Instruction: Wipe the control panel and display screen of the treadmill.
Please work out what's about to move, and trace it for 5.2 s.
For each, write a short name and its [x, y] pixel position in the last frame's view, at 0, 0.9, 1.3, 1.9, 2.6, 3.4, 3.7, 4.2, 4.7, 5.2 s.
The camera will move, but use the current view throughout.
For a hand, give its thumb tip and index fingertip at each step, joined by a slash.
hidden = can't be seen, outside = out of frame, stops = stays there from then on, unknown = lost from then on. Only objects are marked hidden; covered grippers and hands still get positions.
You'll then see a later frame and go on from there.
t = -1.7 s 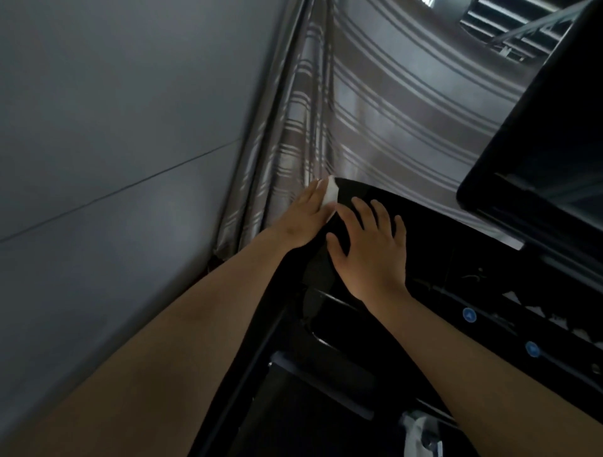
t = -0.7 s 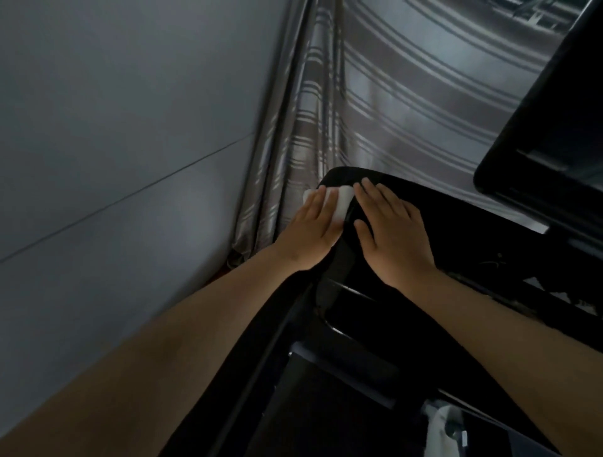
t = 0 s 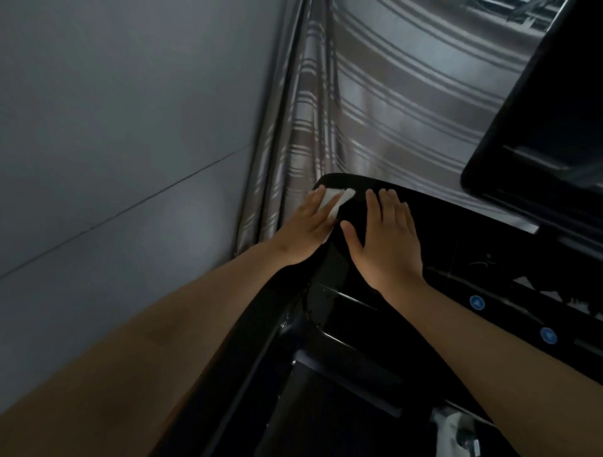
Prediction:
white cleaning wipe: [330, 206] [338, 189] [347, 181] [316, 227] [310, 234] [342, 275] [354, 306] [367, 296] [393, 324] [420, 279]
left hand: [331, 217]/[336, 192] [339, 205]/[339, 176] [353, 189]/[344, 162] [331, 239]/[324, 208] [329, 245]/[317, 211] [367, 298]/[340, 251] [380, 328]/[353, 275] [395, 312]/[370, 263] [419, 355]/[398, 293] [438, 310]/[421, 254]
right hand: [346, 222]/[374, 190] [346, 217]/[372, 191] [345, 218]/[371, 192] [346, 219]/[373, 189] [345, 221]/[367, 192] [381, 238]/[364, 220] [372, 240]/[364, 236] [414, 240]/[396, 213] [413, 242]/[397, 210] [450, 251]/[435, 221]

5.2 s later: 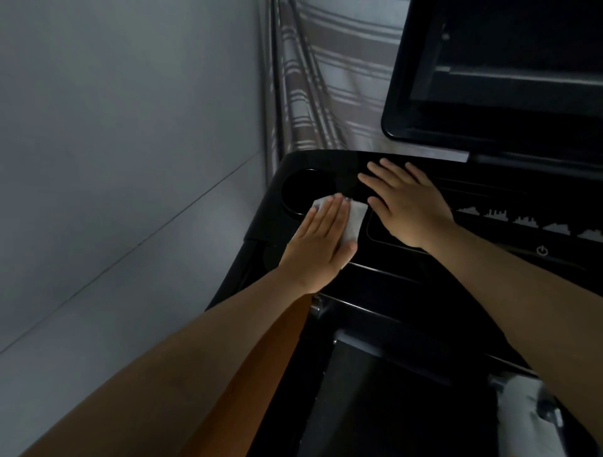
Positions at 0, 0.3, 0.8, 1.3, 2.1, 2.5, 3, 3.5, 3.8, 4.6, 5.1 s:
white cleaning wipe: [341, 221] [347, 196] [346, 206] [338, 154] [332, 160] [316, 157] [305, 157] [362, 162] [365, 165] [327, 251] [364, 262]
left hand: [354, 241]/[345, 200] [363, 209]/[355, 173] [362, 223]/[353, 185] [347, 164]/[341, 140] [340, 171]/[337, 142] [321, 168]/[320, 139] [314, 165]/[307, 142] [371, 170]/[374, 140] [375, 178]/[370, 145] [347, 266]/[332, 223] [387, 280]/[366, 233]
right hand: [371, 193]/[362, 171] [373, 192]/[365, 170] [375, 190]/[380, 164] [386, 186]/[380, 172] [385, 189]/[381, 172] [383, 187]/[381, 169] [383, 187]/[381, 169] [382, 188]/[380, 165] [381, 190]/[402, 155] [389, 185]/[398, 156] [436, 219]/[430, 190]

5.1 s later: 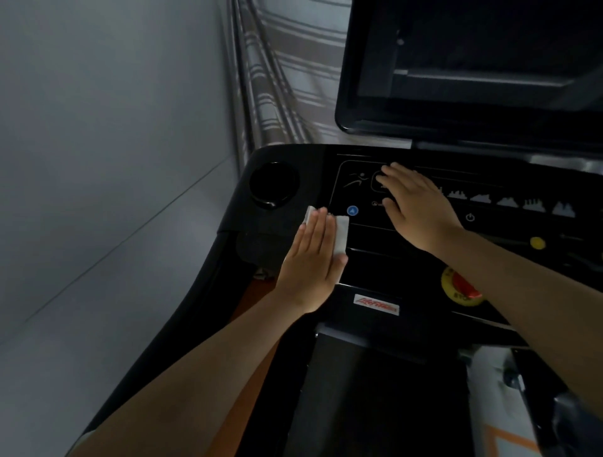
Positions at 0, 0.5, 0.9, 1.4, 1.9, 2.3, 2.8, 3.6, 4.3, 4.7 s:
white cleaning wipe: [326, 238] [343, 179] [342, 239] [349, 197] [351, 160] [349, 188] [361, 169] [361, 205] [363, 262] [384, 236]
left hand: [346, 251]/[327, 214] [358, 190]/[347, 158] [357, 256]/[350, 216] [363, 208]/[354, 174] [365, 166]/[355, 138] [365, 197]/[353, 164] [382, 180]/[372, 147] [377, 215]/[369, 179] [386, 277]/[366, 233] [413, 250]/[392, 207]
right hand: [386, 197]/[380, 173] [386, 197]/[384, 172] [388, 198]/[385, 173] [387, 199]/[385, 175] [388, 198]/[385, 174] [386, 200]/[384, 175] [387, 200]/[388, 172] [397, 195]/[402, 164] [427, 215]/[436, 180] [450, 213]/[439, 189]

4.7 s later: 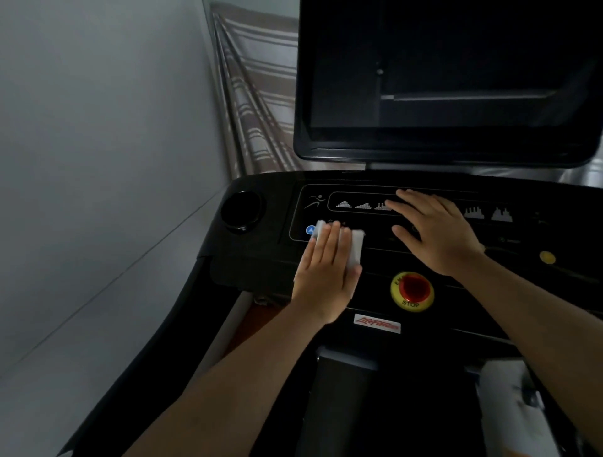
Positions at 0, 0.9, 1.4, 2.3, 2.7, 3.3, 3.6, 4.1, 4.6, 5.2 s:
white cleaning wipe: [335, 252] [354, 259] [360, 257] [364, 188] [364, 220] [371, 270] [378, 249] [385, 191] [389, 194] [380, 245]
left hand: [359, 262]/[342, 224] [378, 272]/[364, 231] [383, 269]/[370, 229] [382, 194]/[374, 166] [382, 230]/[374, 197] [393, 284]/[382, 244] [398, 263]/[395, 229] [403, 203]/[402, 172] [406, 205]/[403, 173] [398, 258]/[391, 221]
right hand: [395, 226]/[390, 205] [397, 225]/[391, 201] [396, 225]/[390, 201] [395, 224]/[392, 200] [397, 223]/[393, 199] [399, 223]/[393, 200] [406, 220]/[397, 199] [426, 212]/[433, 187] stops

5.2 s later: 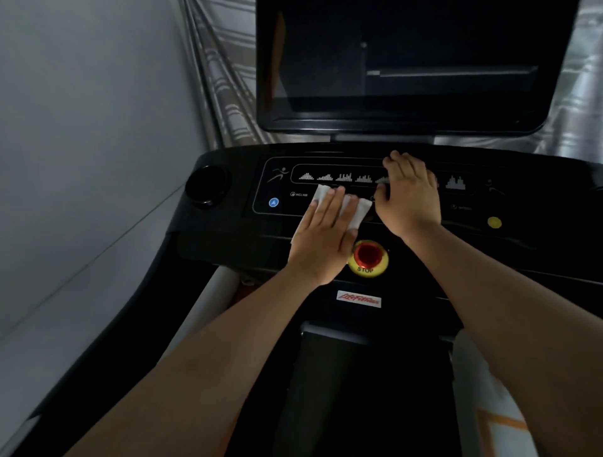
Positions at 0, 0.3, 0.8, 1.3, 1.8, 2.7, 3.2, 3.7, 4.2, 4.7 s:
white cleaning wipe: [337, 215] [332, 251] [345, 290] [378, 307] [428, 266] [368, 163] [394, 200] [379, 168] [388, 169] [420, 233]
left hand: [353, 227]/[350, 191] [352, 262]/[346, 222] [376, 306]/[355, 262] [414, 328]/[389, 277] [467, 276]/[433, 230] [396, 163]/[371, 139] [415, 208]/[406, 174] [404, 171]/[392, 142] [416, 174]/[402, 143] [452, 246]/[436, 206]
right hand: [381, 181]/[389, 156] [394, 198]/[390, 166] [416, 213]/[414, 181] [428, 225]/[422, 194] [467, 221]/[465, 188] [470, 220]/[465, 190] [470, 221]/[465, 193] [481, 219]/[464, 193] stops

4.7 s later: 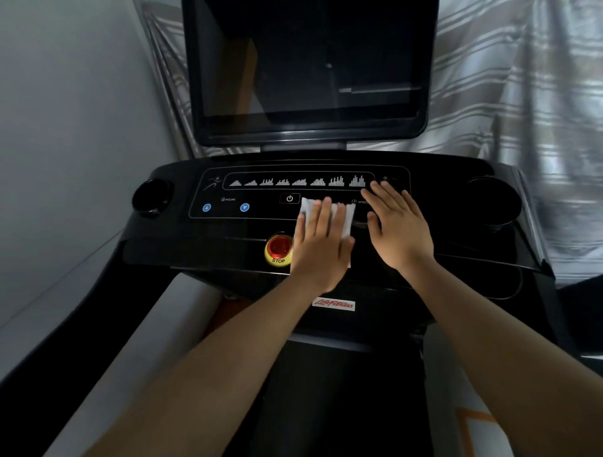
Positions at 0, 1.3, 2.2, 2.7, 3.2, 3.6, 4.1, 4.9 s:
white cleaning wipe: [325, 225] [342, 171] [349, 170] [355, 166] [345, 210] [352, 265] [366, 236] [389, 169]
left hand: [349, 234]/[338, 201] [362, 176]/[357, 149] [364, 176]/[354, 149] [369, 170]/[359, 142] [363, 220]/[353, 187] [375, 284]/[362, 241] [384, 242]/[377, 206] [407, 172]/[397, 144]
right hand: [372, 210]/[366, 189] [372, 212]/[369, 190] [372, 213]/[371, 189] [371, 212]/[369, 186] [379, 209]/[389, 184] [401, 231]/[413, 199] [429, 223]/[441, 193] [429, 220]/[436, 194]

